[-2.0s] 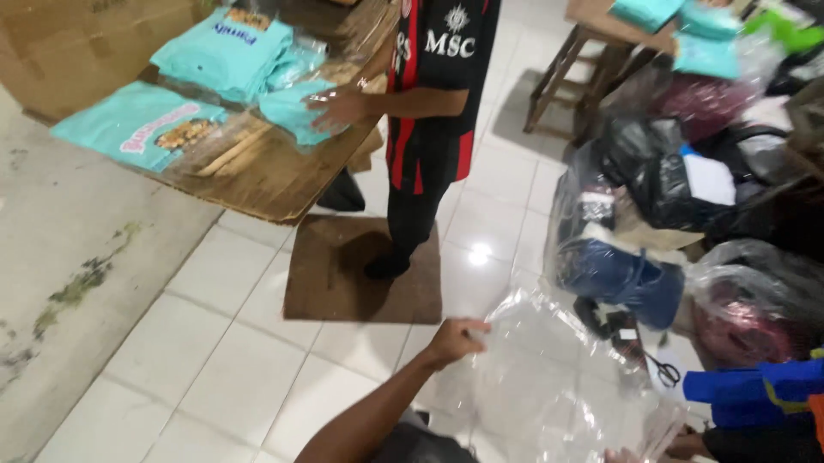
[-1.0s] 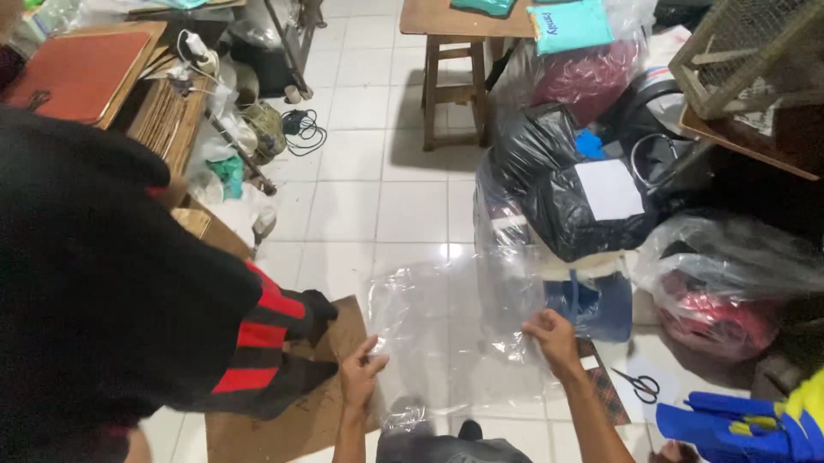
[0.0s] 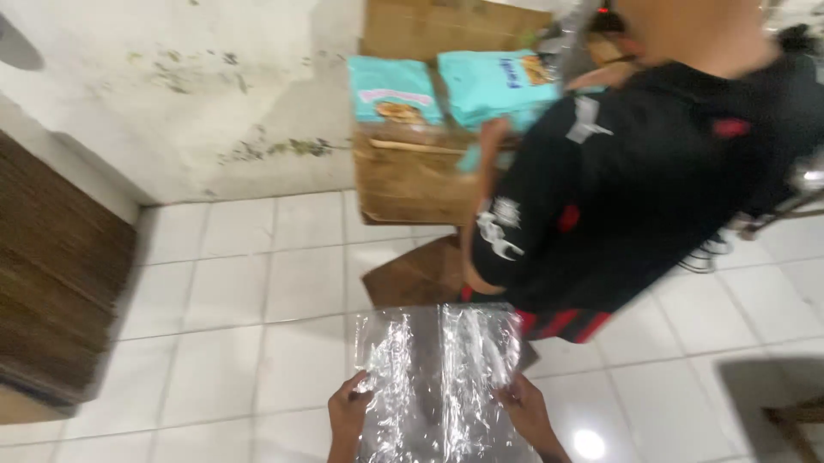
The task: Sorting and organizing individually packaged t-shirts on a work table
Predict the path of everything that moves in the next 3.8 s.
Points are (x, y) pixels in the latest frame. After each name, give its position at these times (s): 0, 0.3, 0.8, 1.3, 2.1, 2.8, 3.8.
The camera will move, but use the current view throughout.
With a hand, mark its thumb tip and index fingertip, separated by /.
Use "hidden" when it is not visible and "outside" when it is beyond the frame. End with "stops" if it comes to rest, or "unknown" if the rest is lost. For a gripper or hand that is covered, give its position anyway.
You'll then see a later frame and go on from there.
clear plastic bag: (438, 383) (287, 325) (279, 151) (528, 84) hidden hidden hidden
left hand: (370, 395)/(364, 371) (226, 361)/(219, 342) (195, 137)/(190, 117) (230, 94)/(231, 88) (206, 139)/(211, 141) (38, 190)/(38, 197) outside
right hand: (494, 391)/(507, 398) (352, 318)/(358, 323) (347, 150)/(350, 152) (529, 117)/(527, 118) (225, 101)/(242, 95) (66, 120)/(74, 122) outside

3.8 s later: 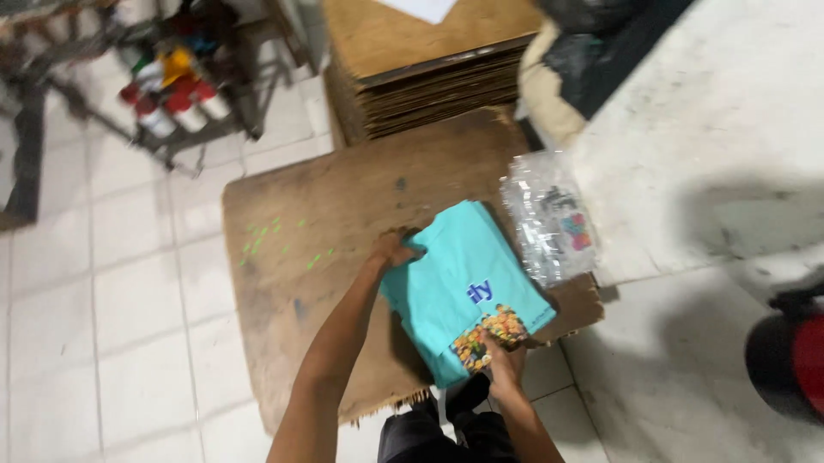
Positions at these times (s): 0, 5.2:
stack of folded turquoise t-shirts: (466, 291) outside
left hand: (425, 252)/(413, 225) outside

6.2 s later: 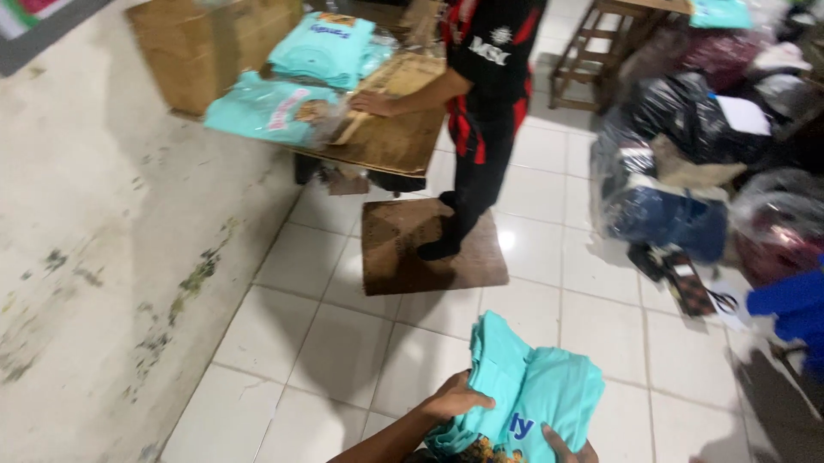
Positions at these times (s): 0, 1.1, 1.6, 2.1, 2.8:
stack of folded turquoise t-shirts: (524, 399) (535, 403) (425, 345) outside outside
left hand: (494, 407)/(467, 376) (504, 410)/(483, 379) (411, 374)/(397, 360) outside outside

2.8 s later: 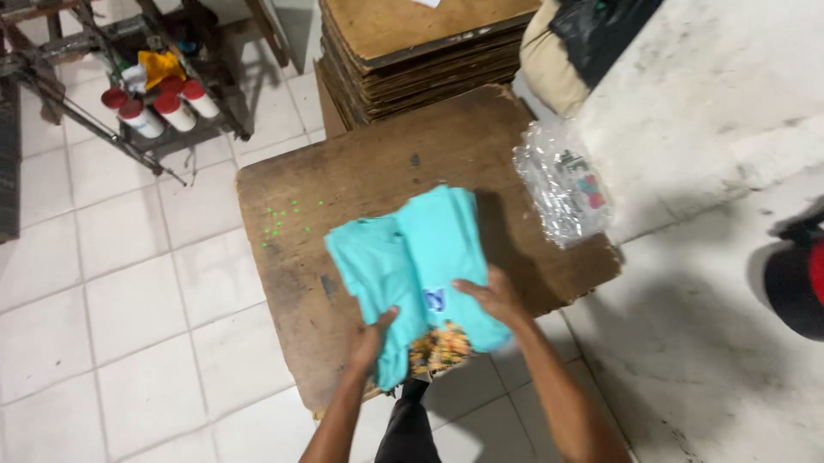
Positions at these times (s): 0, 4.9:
stack of folded turquoise t-shirts: (416, 283) (331, 266)
left hand: (403, 308)/(385, 309) outside
right hand: (452, 286)/(461, 279) outside

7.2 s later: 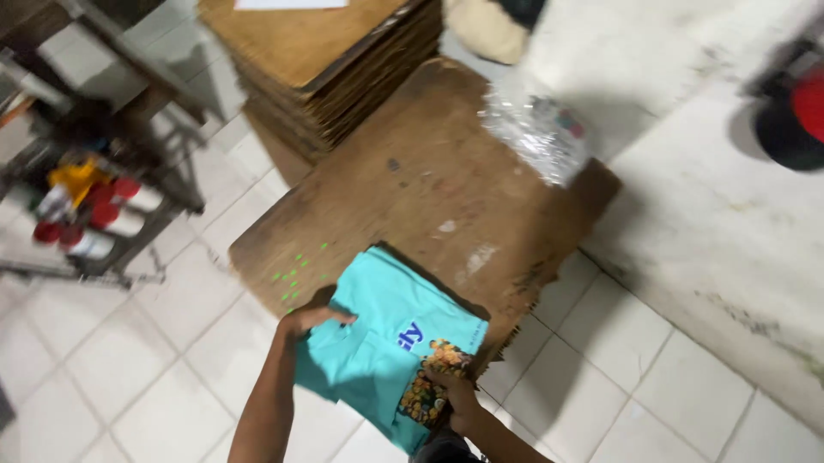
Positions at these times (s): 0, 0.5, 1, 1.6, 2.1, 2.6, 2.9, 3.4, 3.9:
stack of folded turquoise t-shirts: (390, 345) (418, 330) outside outside outside outside outside outside outside
left hand: (359, 319)/(361, 295) (370, 310)/(355, 266) outside outside outside outside outside outside outside
right hand: (422, 365)/(421, 372) (474, 392)/(474, 372) outside outside outside outside outside outside outside

